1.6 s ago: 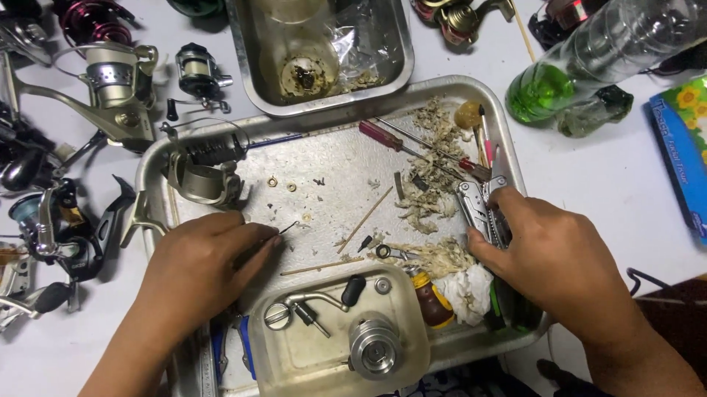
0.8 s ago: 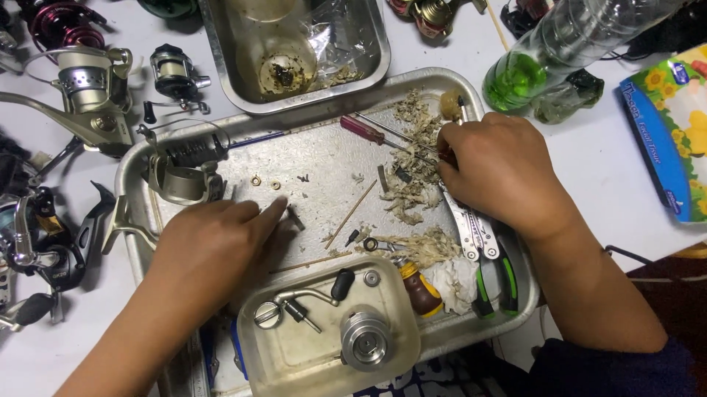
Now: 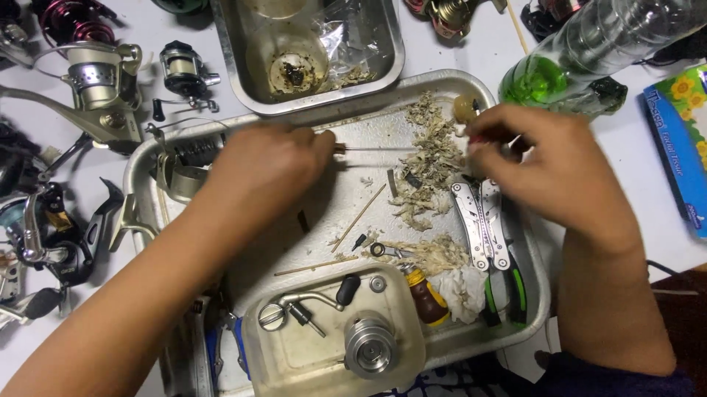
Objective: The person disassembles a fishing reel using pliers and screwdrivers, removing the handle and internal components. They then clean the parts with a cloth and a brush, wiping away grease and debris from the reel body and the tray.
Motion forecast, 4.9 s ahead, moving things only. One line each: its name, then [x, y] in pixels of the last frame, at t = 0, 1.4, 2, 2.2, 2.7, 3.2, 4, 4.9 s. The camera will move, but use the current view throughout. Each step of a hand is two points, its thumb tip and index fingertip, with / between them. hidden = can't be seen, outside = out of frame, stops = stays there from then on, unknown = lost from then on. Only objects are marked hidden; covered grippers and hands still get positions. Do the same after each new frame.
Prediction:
purple-handled screwdriver: [342, 149] [308, 138] [279, 160] stops
cream and red screwdriver: [340, 164] [326, 156] [317, 164] stops
clump of dirty tissue scraps: [428, 163] [419, 174] [424, 169] [434, 154] [425, 144] [409, 165] [407, 170] [423, 121]
small dark flat strip: [392, 183] [392, 183] hidden hidden hidden hidden [378, 170] [325, 195]
left hand: [309, 151]/[303, 162] [289, 172]/[293, 175] [399, 178]/[391, 168] [394, 182]/[391, 178] [373, 176]/[380, 170] [370, 172]/[373, 166] [360, 169]/[346, 171] [307, 205]/[300, 194]
right hand: [476, 154]/[465, 141] [439, 179]/[409, 119] [438, 156]/[426, 140] [449, 147]/[437, 126] [448, 119]/[430, 90] [423, 151]/[424, 161] [419, 178]/[401, 154] [429, 144]/[417, 100]

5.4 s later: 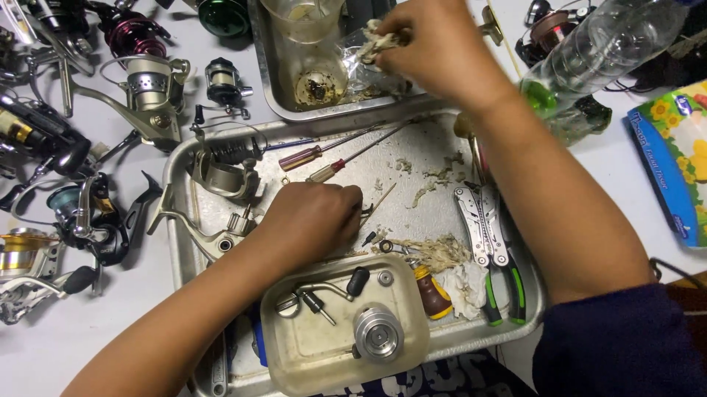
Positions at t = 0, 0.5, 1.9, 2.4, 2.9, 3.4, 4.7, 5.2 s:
clump of dirty tissue scraps: [378, 44] [356, 63] [366, 72] stops
small dark flat strip: [367, 210] [364, 209] [357, 208] [354, 208] [352, 207] [349, 205] stops
left hand: [354, 213]/[340, 218] [349, 210]/[333, 220] [343, 209]/[327, 217] [338, 214]/[335, 207] [337, 213]/[333, 206] [334, 209]/[330, 206] [332, 207]/[326, 208] [332, 208]/[324, 210]
right hand: [377, 62]/[375, 31] [390, 65]/[380, 75] [454, 151]/[440, 147] [423, 182]/[414, 169] [411, 174]/[394, 169] [419, 188]/[405, 184] unknown

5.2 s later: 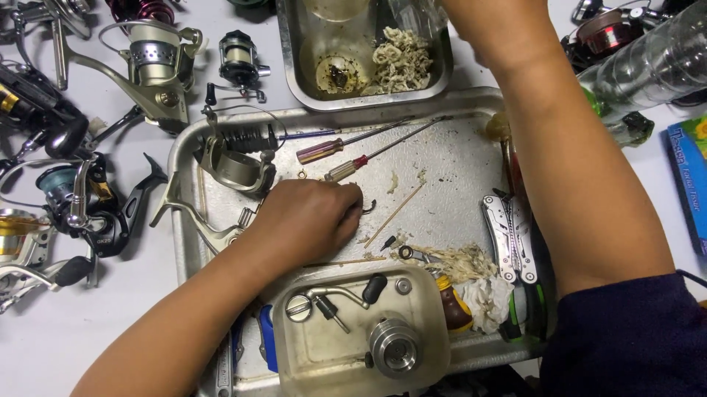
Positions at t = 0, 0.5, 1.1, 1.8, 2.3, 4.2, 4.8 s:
stringy stained rag strip: [462, 262] [462, 262] [462, 262] [450, 225] [442, 198] [444, 174] [444, 174]
small steel ring wrench: [420, 256] [420, 256] [420, 256] [420, 256] [457, 224] [472, 231] [472, 231]
small dark flat strip: [369, 206] [370, 199] [389, 196] [412, 191] stops
left hand: [354, 215]/[345, 216] [355, 205]/[347, 205] [365, 208]/[366, 186] [351, 291]/[368, 280] [353, 294]/[374, 276] unknown

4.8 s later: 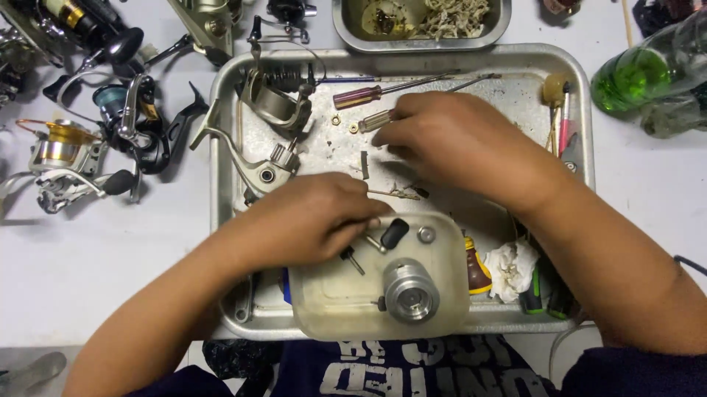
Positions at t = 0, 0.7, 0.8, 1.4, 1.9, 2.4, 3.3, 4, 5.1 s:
stringy stained rag strip: [486, 126] [486, 126] [486, 126] [486, 126] [486, 126] [486, 126] [486, 126] [524, 116] [472, 128]
left hand: [365, 222]/[390, 217] [315, 135]/[340, 130] [287, 110]/[312, 106] [312, 21]/outside [394, 37]/[411, 5] [435, 136]/[422, 114] [350, 33]/[351, 45] [365, 60]/[367, 61] [396, 148]/[391, 140]
right hand: [393, 163]/[393, 155] [374, 159]/[359, 146] [386, 151]/[392, 155] [366, 169]/[377, 164] [457, 87]/[444, 59] [436, 129]/[431, 105] [564, 24]/[550, 11] [523, 93]/[516, 89] [585, 60]/[561, 37]

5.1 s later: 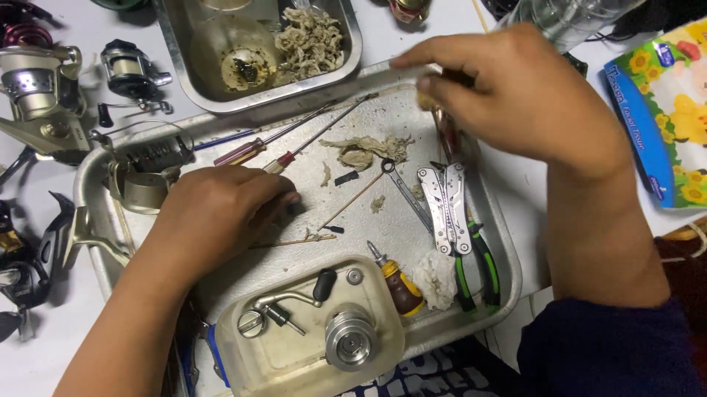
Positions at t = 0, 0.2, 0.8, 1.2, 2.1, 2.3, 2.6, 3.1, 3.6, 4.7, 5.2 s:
left hand: [288, 203]/[282, 195] [294, 203]/[296, 179] [55, 106]/[48, 44] [18, 102]/outside [29, 102]/[49, 74] [18, 107]/[57, 98] [58, 104]/[54, 78] [64, 106]/[67, 100] [71, 105]/[62, 90] [195, 106]/[201, 88] [133, 72]/[138, 58]
right hand: [423, 86]/[395, 69] [450, 99]/[426, 60] [461, 15]/[447, 1] [335, 29]/[324, 18] [308, 45]/[302, 31] [288, 153]/[289, 159] [335, 151]/[342, 150] [292, 206]/[309, 209] [278, 213]/[283, 208] [315, 150]/[310, 144] [320, 47]/[330, 46]

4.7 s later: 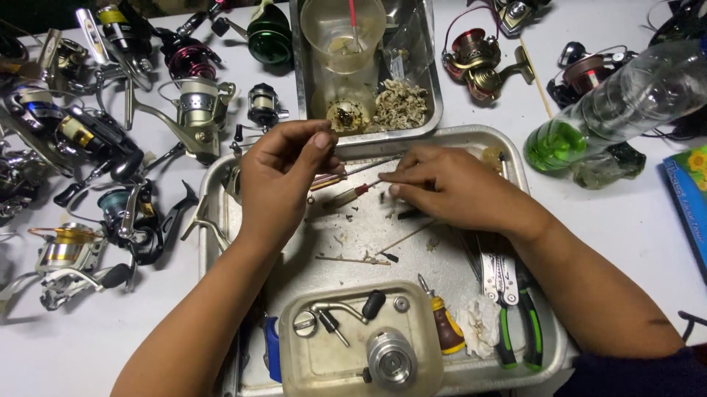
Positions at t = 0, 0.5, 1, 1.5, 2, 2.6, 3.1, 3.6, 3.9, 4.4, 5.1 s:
clump of dirty tissue scraps: [400, 105] [387, 104] [405, 79] [410, 75] [420, 78] [419, 79] [417, 78] [419, 78] [421, 80] [418, 80] [414, 85]
left hand: [324, 135]/[328, 124] [298, 108]/[300, 100] [290, 103]/[291, 95] [322, 78]/[333, 80] [380, 84]/[387, 82] [375, 88]/[380, 88] [379, 93]/[372, 82] [384, 97]/[383, 91] [383, 103]/[387, 99] [377, 101]/[381, 106] [378, 100]/[374, 94]
right hand: [393, 183]/[388, 179] [406, 108]/[413, 108] [421, 67]/[413, 61] [426, 59]/[418, 53] [433, 61]/[423, 54] [436, 61]/[425, 59] [438, 61]/[426, 57] [434, 59]/[426, 55] stops

